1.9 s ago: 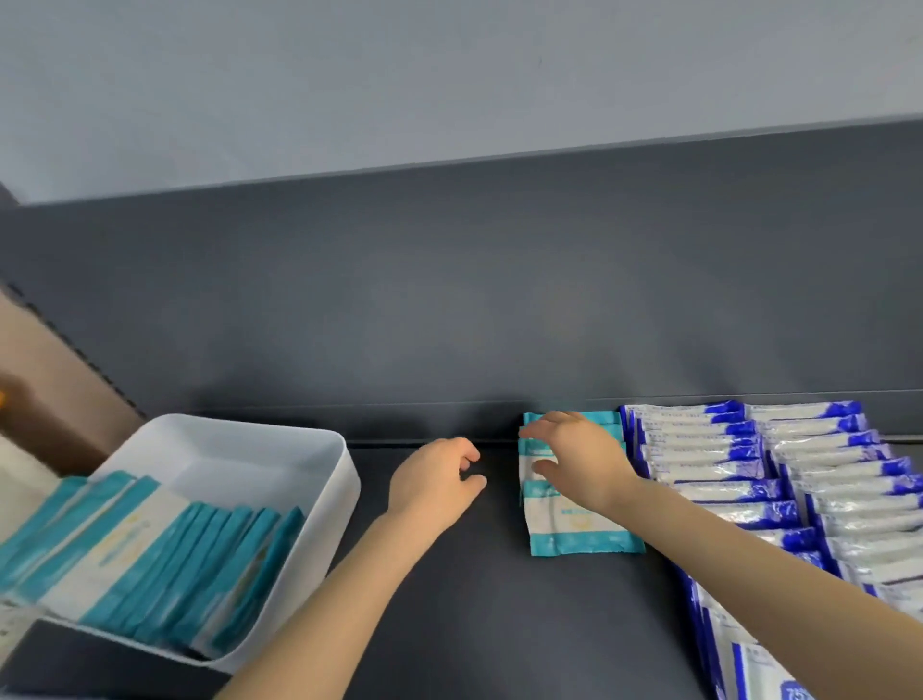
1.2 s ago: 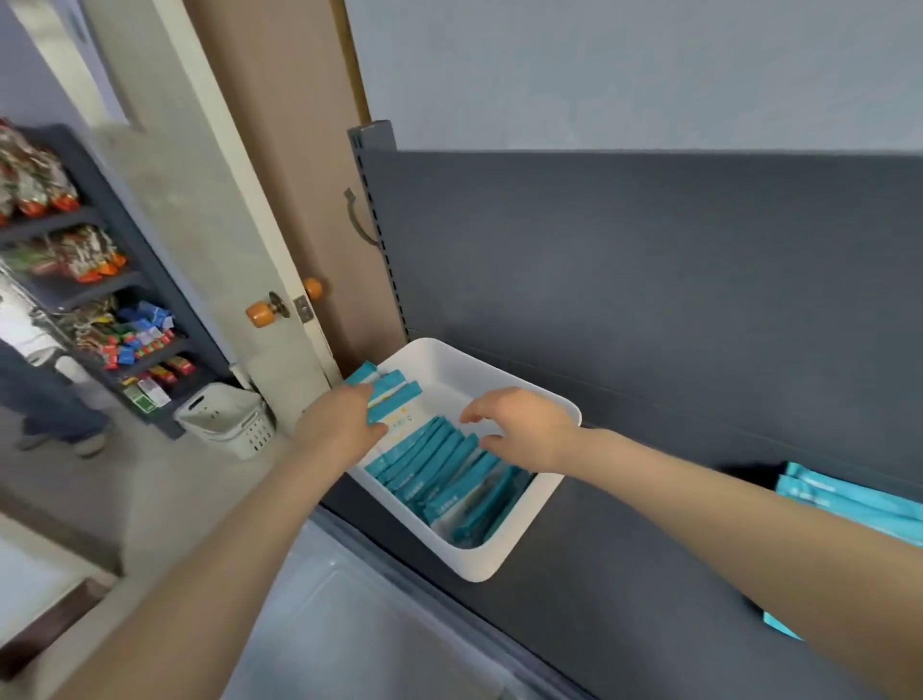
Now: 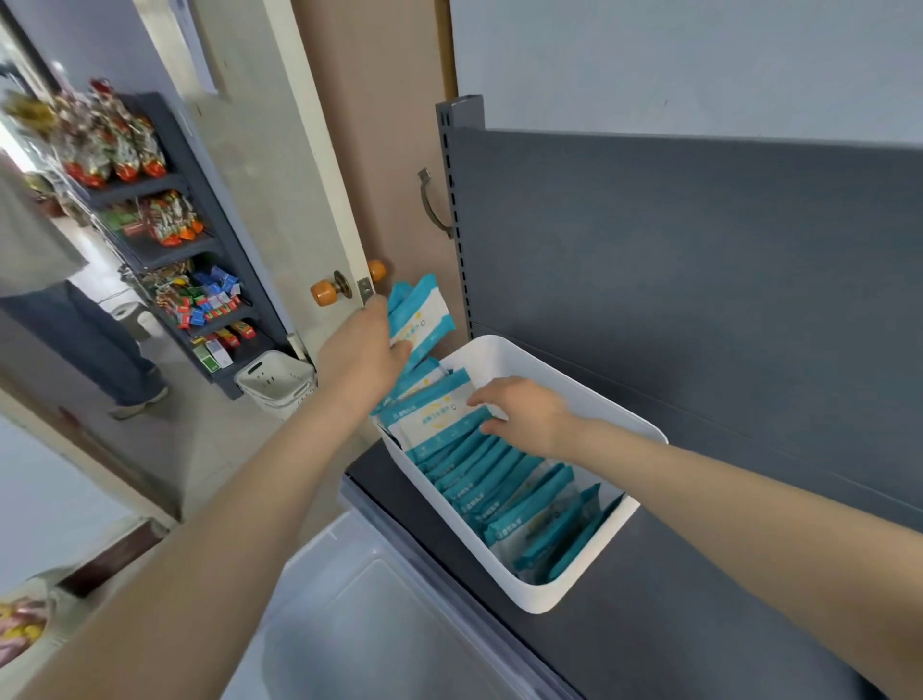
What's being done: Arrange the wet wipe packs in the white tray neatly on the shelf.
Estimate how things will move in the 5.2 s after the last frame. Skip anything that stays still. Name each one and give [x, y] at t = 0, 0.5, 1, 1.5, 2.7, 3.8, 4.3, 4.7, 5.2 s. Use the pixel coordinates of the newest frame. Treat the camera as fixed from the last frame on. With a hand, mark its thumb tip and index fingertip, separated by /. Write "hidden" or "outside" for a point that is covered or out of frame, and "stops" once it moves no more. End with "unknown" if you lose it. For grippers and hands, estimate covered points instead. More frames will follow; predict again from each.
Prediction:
bunch of teal wet wipe packs: [415, 323] [357, 327] [395, 318] [616, 323] outside outside outside outside hidden
bunch of teal wet wipe packs: [433, 414] [413, 411] [458, 389] [741, 447] outside outside outside hidden hidden
left hand: [404, 336]/[387, 319] [348, 337]/[328, 315] [383, 331]/[366, 312] [591, 336]/[578, 309] outside outside outside [654, 528]/[662, 508] [506, 483]/[506, 456]
right hand: [482, 420]/[469, 397] [435, 394]/[421, 381] [465, 377]/[469, 364] [762, 452]/[745, 411] outside outside outside [757, 564]/[724, 527] [579, 537]/[554, 516]

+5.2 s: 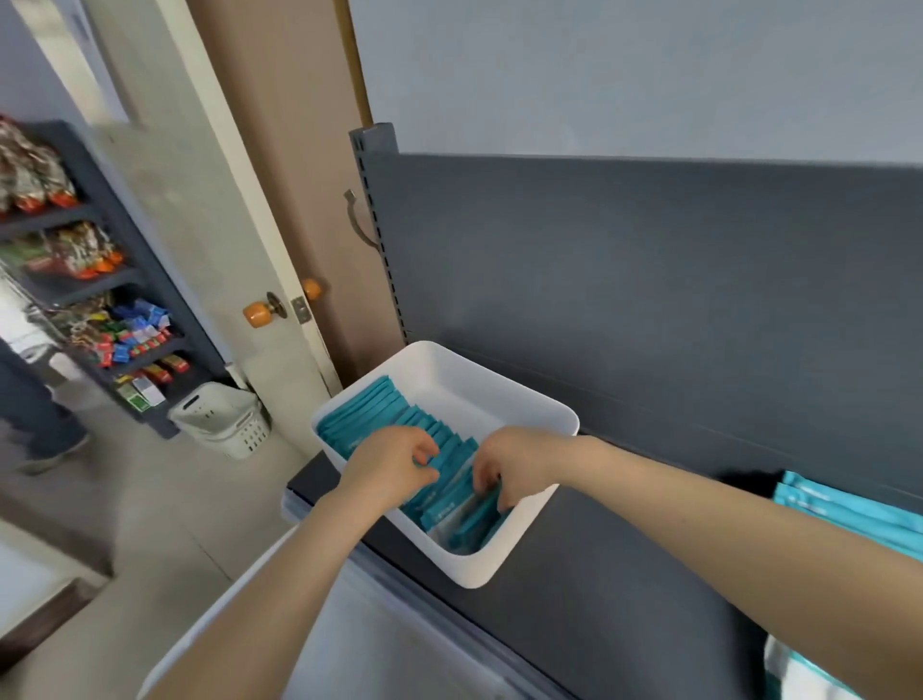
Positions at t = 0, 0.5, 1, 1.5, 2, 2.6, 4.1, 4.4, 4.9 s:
bunch of teal wet wipe packs: hidden [446, 493] [451, 473] [411, 410] [413, 414] [430, 382] [756, 632] [740, 635] [737, 586]
bunch of teal wet wipe packs: [479, 517] [492, 462] [507, 454] [452, 494] [454, 502] [491, 433] outside outside outside
left hand: [437, 470]/[437, 447] [465, 495]/[445, 495] [468, 473]/[445, 460] [407, 409]/[392, 386] [407, 413]/[387, 387] [421, 384]/[407, 361] [721, 612]/[712, 578] [710, 615]/[701, 578] [708, 591]/[709, 541]
right hand: [503, 509]/[483, 496] [506, 448]/[485, 437] [523, 443]/[502, 431] [466, 479]/[447, 468] [471, 491]/[450, 482] [496, 429]/[492, 415] outside/[849, 664] outside/[843, 658] [775, 559]/[775, 558]

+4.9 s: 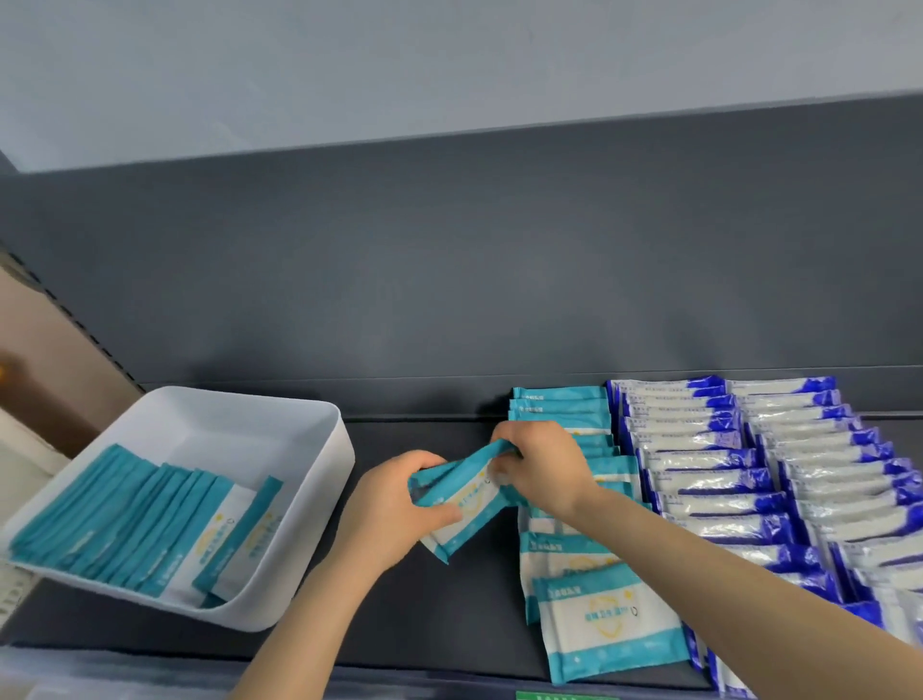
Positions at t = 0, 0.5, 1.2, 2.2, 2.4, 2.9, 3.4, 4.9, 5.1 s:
bunch of teal wet wipe packs: [466, 498] [452, 421] [441, 413] stops
bunch of teal wet wipe packs: hidden hidden hidden [171, 540] [182, 535] [206, 517] [183, 416] [477, 527] [474, 526]
bunch of teal wet wipe packs: hidden [251, 543] [251, 543] [251, 543] [244, 559] [232, 554] [291, 405] [457, 456] [454, 457]
left hand: [460, 511]/[450, 470] [435, 421]/[423, 403] [398, 424]/[392, 400] [158, 542]/[159, 503] [174, 551]/[155, 532] [205, 548]/[174, 547] [143, 436]/[130, 423] [447, 497]/[430, 468] [431, 497]/[413, 462]
right hand: [500, 461]/[497, 461] [499, 406]/[475, 381] [442, 416]/[413, 401] [257, 549]/[184, 526] [261, 546]/[220, 535] [262, 529]/[238, 523] [314, 407]/[325, 369] [469, 442]/[458, 415] [471, 438]/[462, 413]

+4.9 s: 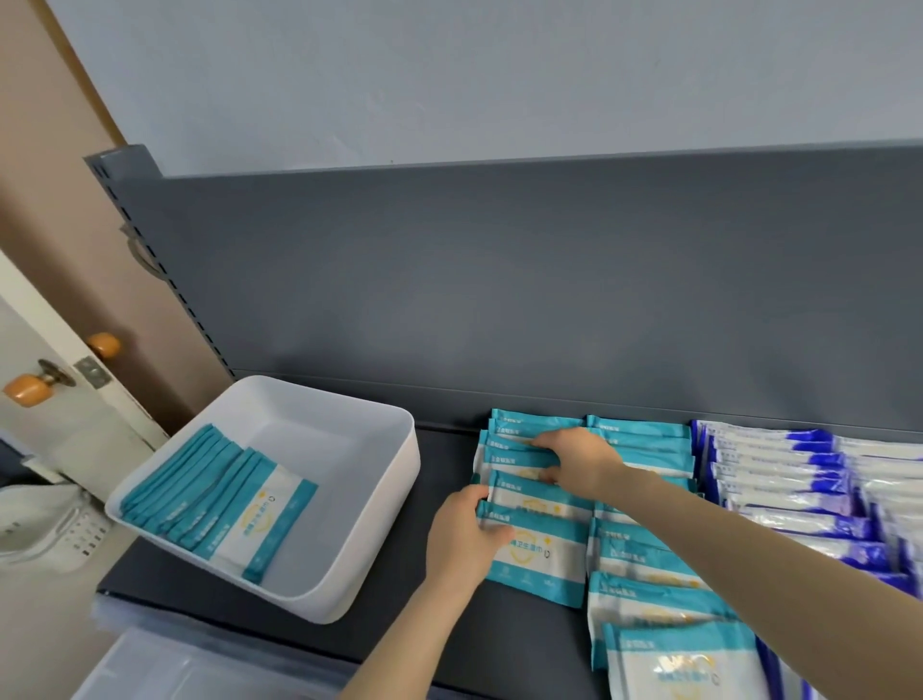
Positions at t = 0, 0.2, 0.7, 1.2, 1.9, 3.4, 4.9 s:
bunch of teal wet wipe packs: hidden hidden hidden [190, 490] [225, 499] [413, 428] [527, 613]
bunch of teal wet wipe packs: [263, 517] [263, 517] [263, 517] [263, 517] [268, 534] [507, 570] [528, 523]
left hand: [514, 522]/[498, 489] [498, 520]/[482, 481] [367, 464]/[366, 435] [173, 490]/[173, 462] [212, 500]/[214, 470] [397, 447]/[378, 417] [508, 597]/[533, 527]
right hand: [539, 467]/[529, 438] [543, 464]/[533, 436] [440, 418]/[413, 398] [280, 502]/[237, 476] [278, 498]/[263, 488] [513, 561]/[512, 534] [553, 518]/[523, 477]

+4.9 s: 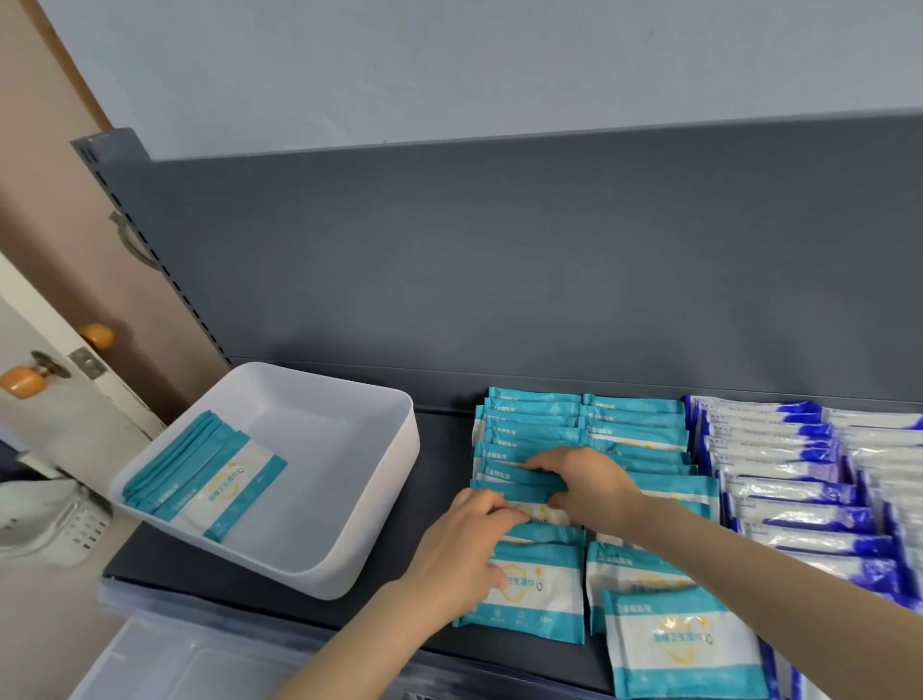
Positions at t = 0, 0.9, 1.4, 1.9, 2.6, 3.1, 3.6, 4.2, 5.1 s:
bunch of teal wet wipe packs: [526, 583] hidden hidden hidden hidden [514, 597] [514, 597] hidden hidden
bunch of teal wet wipe packs: [170, 462] [170, 462] [177, 439] [188, 449] [218, 453] [261, 367] [417, 441] [447, 503] [512, 526]
bunch of teal wet wipe packs: [228, 485] [228, 485] [212, 499] [233, 498] [265, 468] [367, 393] [518, 576] [525, 620] [538, 643]
left hand: [508, 568]/[531, 501] [145, 480]/[159, 447] [149, 471]/[159, 453] [182, 476]/[166, 468] [202, 466]/[188, 456] [262, 375]/[232, 359] [413, 439]/[383, 420] [443, 498]/[424, 481] [524, 516]/[517, 503]
right hand: [550, 492]/[520, 454] [258, 469]/[217, 450] [234, 491]/[181, 464] [254, 481]/[232, 472] [297, 451]/[281, 440] [396, 404]/[388, 372] [518, 576]/[531, 547] [532, 606]/[518, 538] [550, 487]/[567, 465]

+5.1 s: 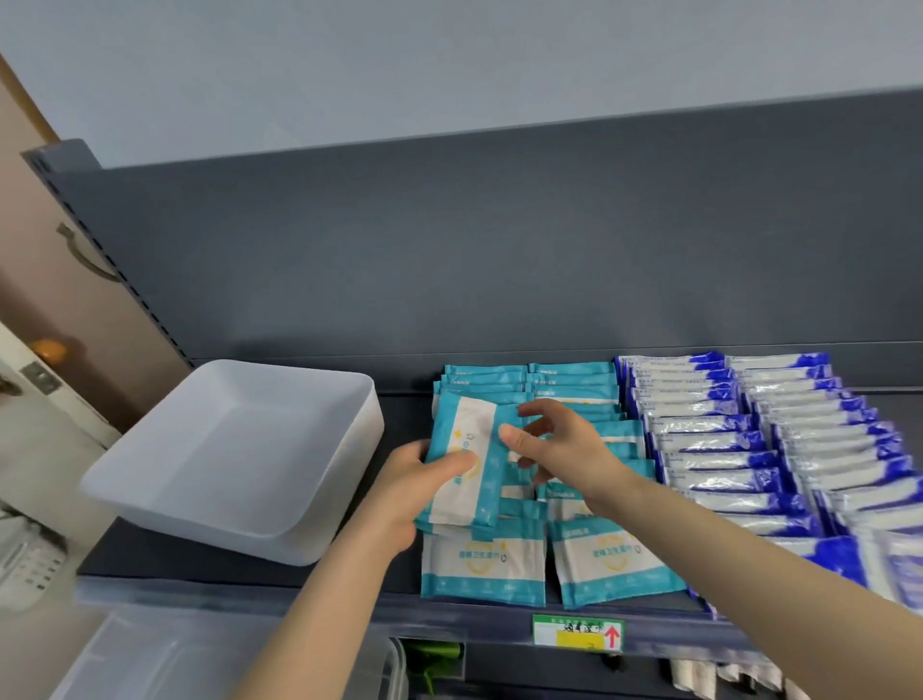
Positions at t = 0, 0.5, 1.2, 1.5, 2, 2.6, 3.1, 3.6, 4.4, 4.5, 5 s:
bunch of teal wet wipe packs: [466, 465] [519, 465] [534, 460] [512, 454] [486, 459] [427, 500] [499, 555] [504, 558] [480, 555] stops
teal wet wipe pack: hidden [574, 474] [619, 564] [607, 563] [605, 558] [625, 566] stops
left hand: [476, 458]/[471, 449] [543, 461]/[549, 466] [536, 451]/[537, 445] [510, 446]/[513, 440] [484, 450]/[488, 441] [409, 499]/[426, 473] [485, 531]/[479, 514] [490, 591]/[491, 537] [622, 524]/[622, 478] [654, 504]/[658, 462] [863, 526]/[880, 509]
right hand: [496, 430]/[511, 414] [583, 467]/[599, 451] [633, 558]/[628, 521] [621, 557]/[613, 507] [597, 561]/[576, 482] [500, 541]/[504, 492] [545, 495]/[502, 493] [559, 522]/[546, 500] [715, 485]/[696, 469] [796, 465]/[771, 448] outside/[902, 506]

